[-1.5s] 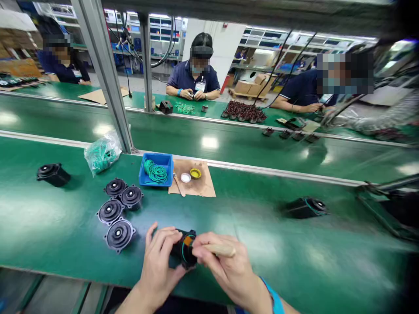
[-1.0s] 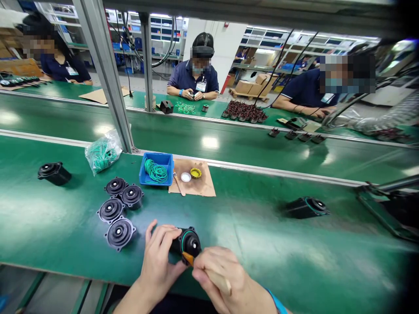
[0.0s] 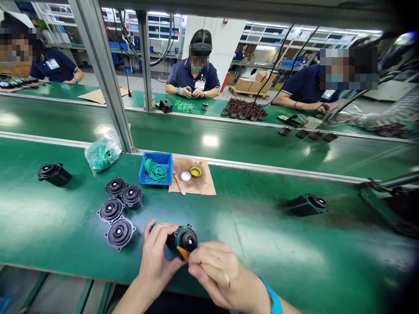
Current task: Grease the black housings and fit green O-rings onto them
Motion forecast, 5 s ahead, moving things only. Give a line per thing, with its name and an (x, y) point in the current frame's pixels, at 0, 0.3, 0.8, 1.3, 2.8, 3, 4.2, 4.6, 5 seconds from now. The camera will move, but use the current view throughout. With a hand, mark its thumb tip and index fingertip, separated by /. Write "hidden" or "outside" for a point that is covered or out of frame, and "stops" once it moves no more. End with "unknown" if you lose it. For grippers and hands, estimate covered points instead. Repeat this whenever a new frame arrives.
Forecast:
wooden-handled brush: (206, 268) (236, 238) (204, 223) (295, 187) (213, 173) (214, 172) (164, 172) (156, 170) (183, 177)
black round housing: (184, 241) (180, 238) (196, 234) (288, 205) (293, 202) (293, 202) hidden hidden hidden
black round housing: (120, 234) (120, 234) (120, 234) hidden (162, 230) stops
left hand: (187, 248)/(178, 232) (184, 253)/(174, 227) (171, 254)/(164, 224) unknown
right hand: (195, 269)/(191, 273) (221, 234)/(210, 237) (192, 242)/(197, 229) (271, 190)/(277, 188) (207, 168)/(206, 177) (209, 168)/(208, 175) (158, 173)/(158, 175) (151, 170)/(152, 170) (170, 176)/(172, 180)

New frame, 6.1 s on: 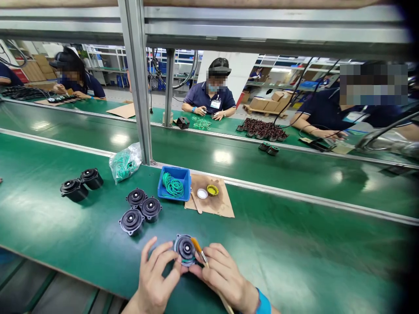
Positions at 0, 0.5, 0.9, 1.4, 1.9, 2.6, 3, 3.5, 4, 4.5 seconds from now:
wooden-handled brush: (211, 273) (246, 254) (224, 252) (222, 238) (222, 241) (221, 288) (230, 269) (217, 254) (219, 288) (212, 258)
black round housing: (187, 249) (186, 249) (185, 250) (187, 256) (190, 260) (189, 257) (191, 265) (194, 270) (191, 263) (197, 270)
green O-ring: (187, 256) (186, 251) (185, 252) (187, 257) (191, 261) (190, 257) (192, 265) (196, 271) (194, 262) (198, 272)
left hand: (175, 260)/(182, 266) (185, 264)/(174, 232) (189, 266)/(178, 237) (192, 275)/(180, 239) (199, 279)/(185, 245) (194, 272)/(184, 241) (196, 290)/(188, 247) (202, 291)/(194, 252) (197, 283)/(191, 248) (175, 270)/(170, 238)
right hand: (197, 267)/(199, 277) (233, 253)/(221, 250) (221, 241)/(212, 261) (215, 230)/(209, 247) (209, 234)/(213, 264) (207, 280)/(209, 294) (219, 261)/(212, 282) (204, 250)/(214, 285) (203, 284)/(208, 308) (202, 298)/(202, 269)

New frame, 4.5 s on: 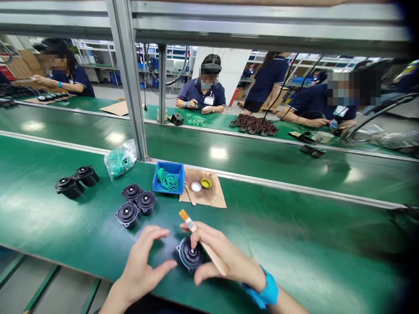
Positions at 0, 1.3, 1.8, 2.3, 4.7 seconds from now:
wooden-handled brush: (204, 242) hidden hidden (189, 196) (215, 225)
black round housing: (128, 215) hidden hidden (170, 246) (172, 246)
green O-ring: hidden hidden hidden (172, 209) (175, 244)

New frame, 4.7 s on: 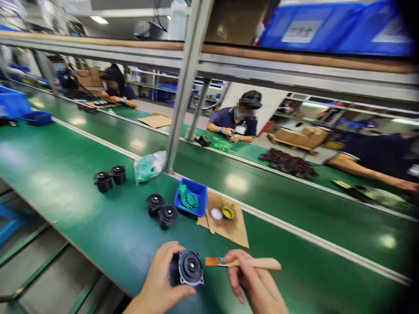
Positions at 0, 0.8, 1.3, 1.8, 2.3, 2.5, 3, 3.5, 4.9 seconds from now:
wooden-handled brush: (242, 263) (228, 256) (237, 272) outside (258, 312) (228, 274) (286, 277) (242, 213) (223, 245)
black round housing: (189, 268) (193, 278) (200, 285) (198, 278) (191, 271) (196, 269) (274, 288) (371, 312) (371, 312)
black round housing: (168, 217) (168, 217) (168, 217) (168, 217) (168, 217) (168, 217) (168, 217) (194, 258) (200, 262)
green O-ring: (190, 268) (192, 282) (200, 290) (199, 279) (190, 270) (194, 268) (272, 287) outside outside
left hand: (195, 294)/(185, 251) (199, 304)/(191, 258) (203, 301)/(196, 269) (194, 286)/(194, 265) (199, 287)/(185, 256) (203, 287)/(187, 264) (162, 203)/(177, 199) (187, 274)/(195, 241) (196, 281)/(194, 242)
right hand: (239, 255)/(225, 268) (221, 251)/(223, 278) (223, 265)/(221, 292) (211, 310)/outside (243, 300)/(226, 297) (210, 280)/(213, 274) (282, 305)/(278, 283) (232, 217)/(234, 217) (207, 249)/(217, 254)

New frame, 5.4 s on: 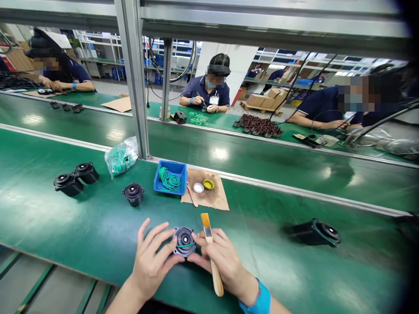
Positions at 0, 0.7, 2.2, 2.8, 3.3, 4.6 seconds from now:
wooden-handled brush: (212, 254) (246, 242) (217, 245) (220, 264) (199, 250) (172, 169)
black round housing: (185, 242) (184, 243) (190, 253) (185, 251) (193, 264) (300, 225)
black round housing: (134, 194) (134, 194) (134, 194) (134, 194) (134, 194) (175, 242)
green O-ring: (185, 245) (185, 243) (194, 254) (189, 250) (193, 264) (309, 223)
left hand: (179, 252)/(177, 244) (184, 253)/(172, 224) (201, 263)/(185, 243) (191, 264)/(178, 239) (160, 228)/(158, 206) (175, 253)/(173, 228)
right hand: (192, 254)/(193, 249) (232, 235)/(211, 225) (200, 243)/(198, 256) (215, 269)/(209, 275) (189, 298)/(182, 249) (167, 181)/(169, 178)

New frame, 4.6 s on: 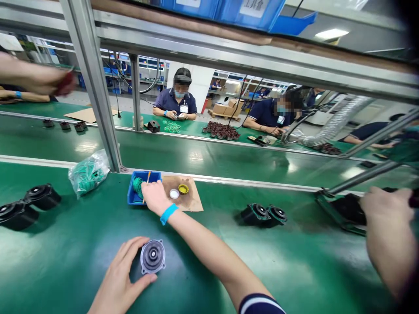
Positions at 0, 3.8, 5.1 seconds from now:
wooden-handled brush: (148, 180) (207, 241) (186, 229)
black round housing: (153, 256) (150, 263) (161, 262)
green O-ring: hidden (155, 258) (165, 262)
left hand: (154, 268)/(151, 241) (159, 275)/(144, 239) (171, 270)/(158, 248)
right hand: (143, 192)/(146, 189) (194, 239)/(179, 233) (173, 234)/(177, 258)

